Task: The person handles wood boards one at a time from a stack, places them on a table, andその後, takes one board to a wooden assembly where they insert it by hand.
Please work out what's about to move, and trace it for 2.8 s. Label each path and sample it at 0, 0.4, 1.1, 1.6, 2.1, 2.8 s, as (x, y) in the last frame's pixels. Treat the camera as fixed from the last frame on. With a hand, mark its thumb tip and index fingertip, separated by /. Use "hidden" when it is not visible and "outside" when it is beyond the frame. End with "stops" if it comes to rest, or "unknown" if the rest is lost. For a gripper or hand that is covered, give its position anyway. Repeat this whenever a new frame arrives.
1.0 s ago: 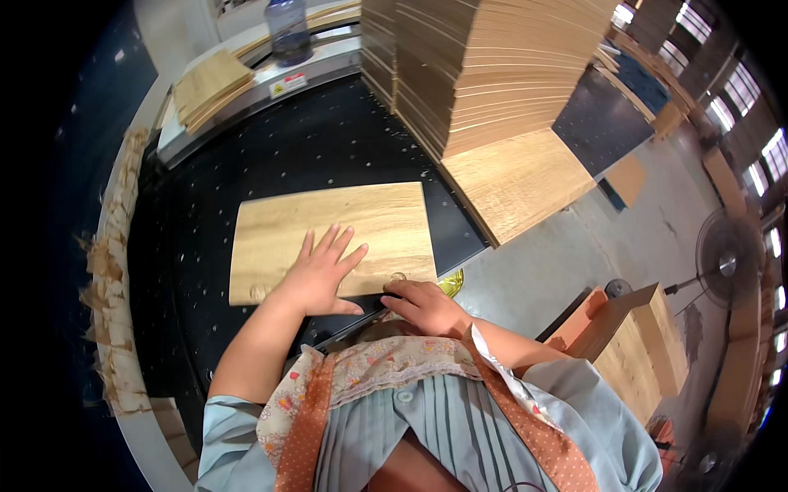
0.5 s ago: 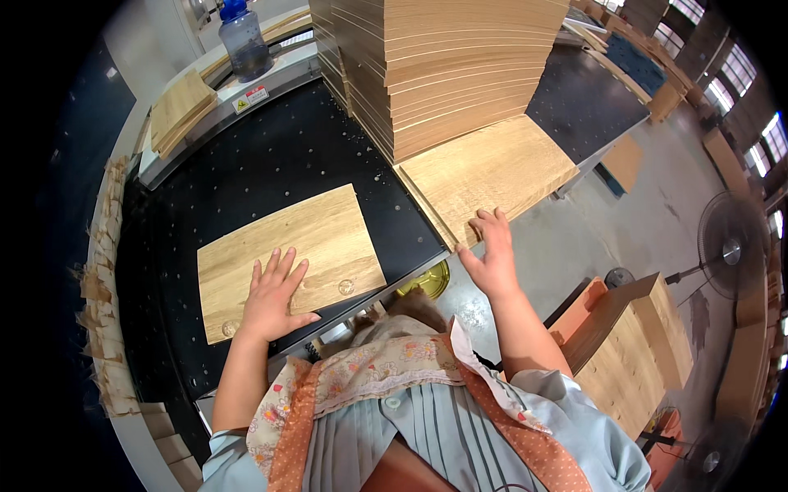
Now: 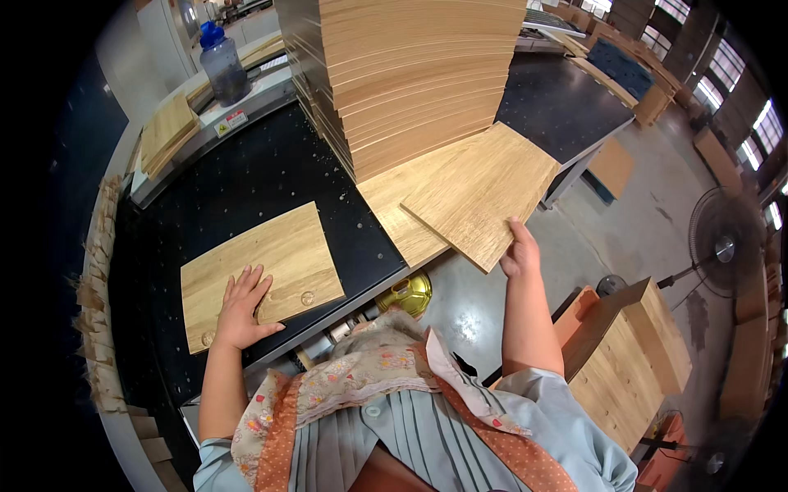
plain light wood board: (484, 194) (493, 198) (323, 211) (242, 248) (213, 259) (183, 311)
left hand: (280, 331)/(269, 279) (307, 301)/(288, 251) (295, 292)/(284, 253) (228, 313)/(223, 284) (167, 312)/(175, 290) (162, 284)/(191, 246)
right hand: (513, 221)/(509, 215) (511, 268)/(504, 239) (430, 269)/(407, 239) (361, 273)/(338, 244) (351, 252)/(315, 248) (307, 317)/(269, 308)

